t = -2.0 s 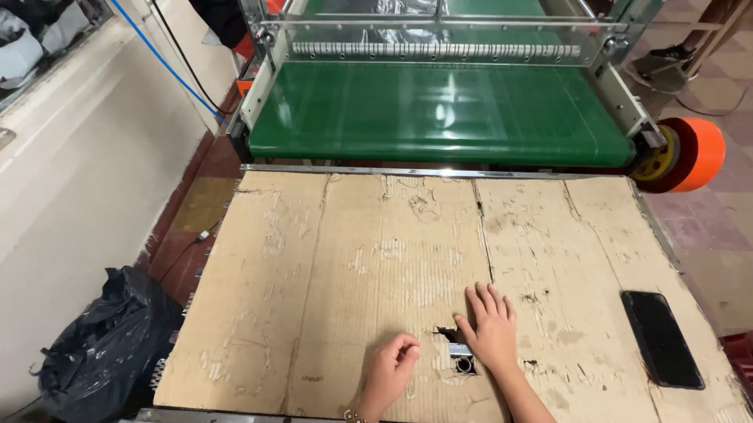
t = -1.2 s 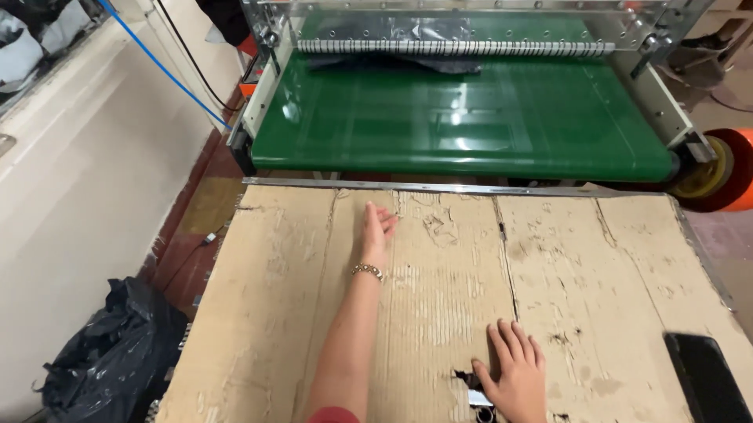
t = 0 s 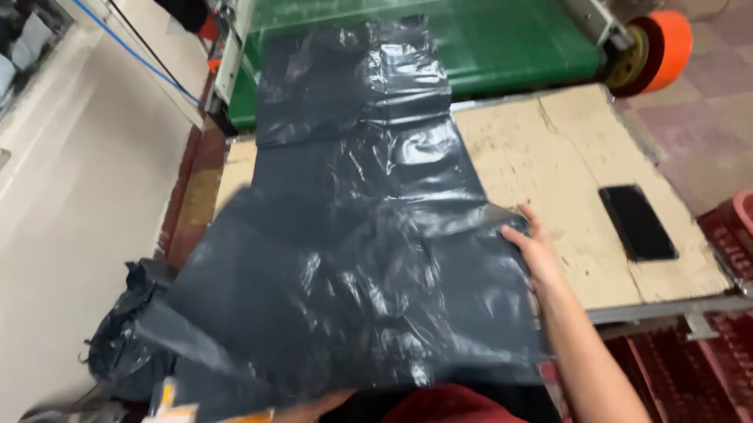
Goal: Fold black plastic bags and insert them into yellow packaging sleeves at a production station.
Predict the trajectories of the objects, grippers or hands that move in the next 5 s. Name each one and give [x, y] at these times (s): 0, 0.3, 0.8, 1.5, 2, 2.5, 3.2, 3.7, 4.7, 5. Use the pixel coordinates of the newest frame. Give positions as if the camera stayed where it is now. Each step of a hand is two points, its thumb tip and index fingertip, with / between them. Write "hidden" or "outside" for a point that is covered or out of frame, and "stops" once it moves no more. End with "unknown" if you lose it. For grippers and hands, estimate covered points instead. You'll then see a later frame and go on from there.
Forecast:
black plastic bag bundle: [347, 223] [381, 255] [390, 286] [380, 297] [380, 204] [370, 169] [374, 200] [376, 195] [380, 192] [387, 193]
left hand: [286, 359]/[298, 348] [229, 401]/[248, 394] [271, 380]/[273, 379] [287, 408]/[291, 404] [194, 214]/[207, 208] [272, 258]/[266, 266] [357, 300]/[335, 271] [372, 214]/[363, 188] [342, 151]/[337, 142] [287, 138]/[312, 147]
right hand: [503, 228]/[517, 205] [522, 311]/[524, 299] [526, 313]/[539, 328] [567, 370]/[581, 335] [596, 123]/[553, 110] [506, 210]/[508, 223] [436, 294]/[446, 265] [391, 211]/[388, 185] [447, 119]/[467, 104] [463, 105]/[464, 88]

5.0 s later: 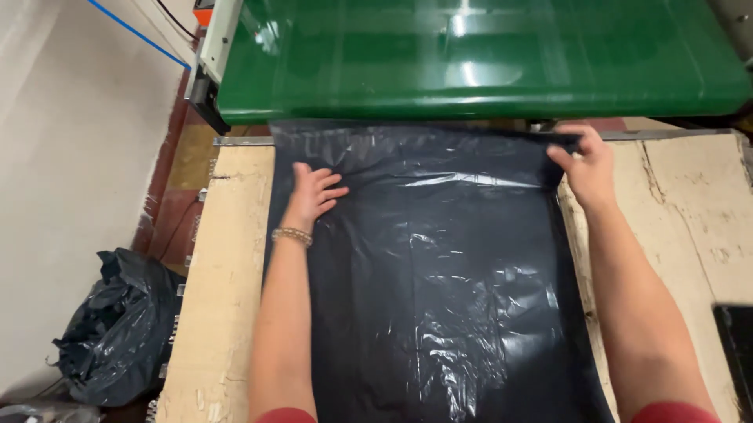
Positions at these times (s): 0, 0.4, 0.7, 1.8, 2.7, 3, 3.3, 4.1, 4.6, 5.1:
black plastic bag bundle: [429, 276] [431, 306] [432, 306] [432, 335] [441, 338] [442, 372] [477, 350] [510, 366] [487, 319] [475, 316]
left hand: [298, 163]/[331, 170] [287, 196]/[271, 188] [321, 202]/[316, 182] [327, 390]/[333, 374] [334, 409]/[329, 379] outside [394, 360]/[405, 329] [489, 303]/[480, 291] outside outside
right hand: [550, 150]/[558, 128] [568, 212]/[550, 207] [520, 195]/[515, 180] [541, 407]/[552, 381] [492, 339]/[509, 298] outside [504, 411]/[476, 403] [576, 410]/[604, 397] [524, 324]/[537, 316] [517, 308]/[518, 302]

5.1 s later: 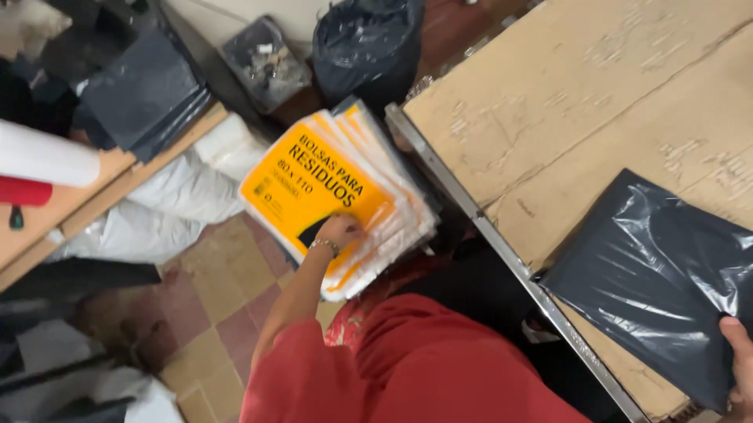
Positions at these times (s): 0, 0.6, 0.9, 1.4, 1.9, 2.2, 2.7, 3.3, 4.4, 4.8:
black plastic bag bundle: [657, 284] [654, 288] [664, 366] [674, 401] [711, 422] outside outside [719, 308] [673, 309] [605, 284]
yellow printed packaging sleeve: [313, 194] [405, 95] [644, 121] [668, 136] outside outside outside outside [719, 134] [724, 134]
left hand: [363, 233]/[359, 232] [435, 94]/[441, 83] [664, 194]/[651, 195] [687, 197]/[670, 199] outside [700, 249]/[693, 252] [717, 214]/[714, 222] outside [578, 208]/[590, 196] [562, 193]/[579, 174]
right hand: [722, 315]/[717, 315] [701, 330]/[710, 329] outside/[733, 422] outside outside outside outside outside [684, 362]/[687, 352] outside/[742, 291]

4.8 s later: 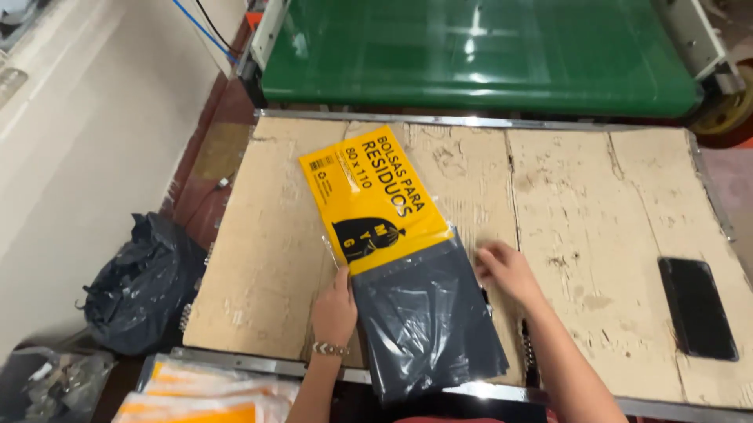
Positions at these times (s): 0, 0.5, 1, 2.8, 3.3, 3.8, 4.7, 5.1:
black plastic bag bundle: [426, 317] [435, 336] [464, 303] hidden hidden hidden hidden hidden
yellow printed packaging sleeve: [374, 200] [404, 242] [462, 258] hidden hidden hidden hidden hidden
black plastic bag bundle: hidden hidden hidden [410, 27] [399, 85] [392, 253] [408, 188] [434, 243]
left hand: [348, 288]/[346, 268] [360, 339]/[370, 315] [397, 335]/[412, 326] [404, 133]/[409, 142] [362, 163]/[359, 156] unknown
right hand: [479, 253]/[476, 255] [484, 285]/[496, 302] [538, 321]/[534, 333] unknown

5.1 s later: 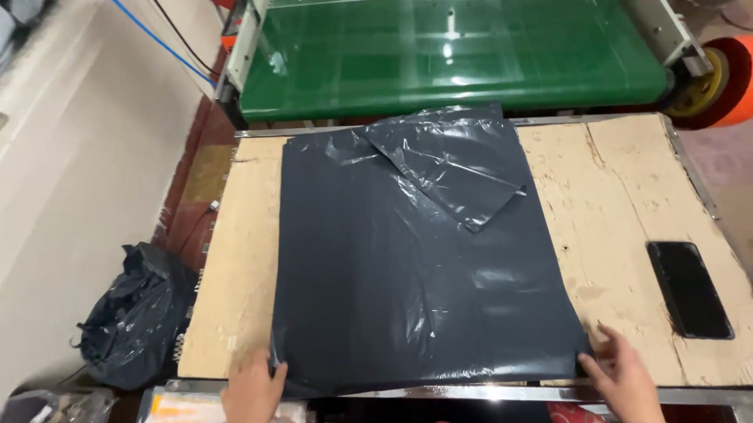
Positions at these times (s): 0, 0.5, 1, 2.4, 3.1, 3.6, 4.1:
black plastic bag bundle: [418, 253] [407, 242] [403, 229] [424, 273] [409, 272] [414, 292] [409, 284]
left hand: [289, 361]/[274, 357] [419, 239]/[410, 205] [405, 207]/[395, 182] [324, 193]/[324, 173] [306, 310]/[305, 305] [415, 272]/[407, 242] [332, 323]/[308, 281]
right hand: [574, 360]/[590, 326] [463, 202]/[464, 191] [474, 144]/[516, 128] [489, 172]/[486, 159] [547, 303]/[546, 297] [398, 264]/[409, 232] [506, 248]/[530, 221]

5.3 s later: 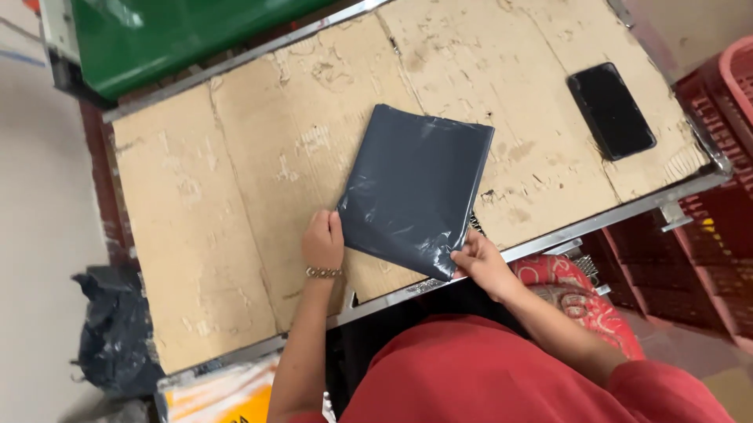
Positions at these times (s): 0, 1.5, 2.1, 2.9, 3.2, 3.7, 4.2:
black plastic bag bundle: [415, 188] [428, 174] [422, 182] [451, 241] [424, 227] [351, 252] [363, 259]
yellow printed packaging sleeve: hidden outside outside [259, 184] [245, 185] [238, 178] [302, 191]
left hand: [333, 211]/[333, 224] outside outside [322, 182]/[327, 189] [297, 224]/[296, 221] [269, 273]/[255, 260] [311, 299]/[300, 275]
right hand: [453, 255]/[453, 246] [459, 144]/[455, 146] [462, 171]/[468, 172] [502, 230]/[497, 223] [465, 217]/[465, 215] [367, 189]/[372, 199] [393, 198]/[409, 209]

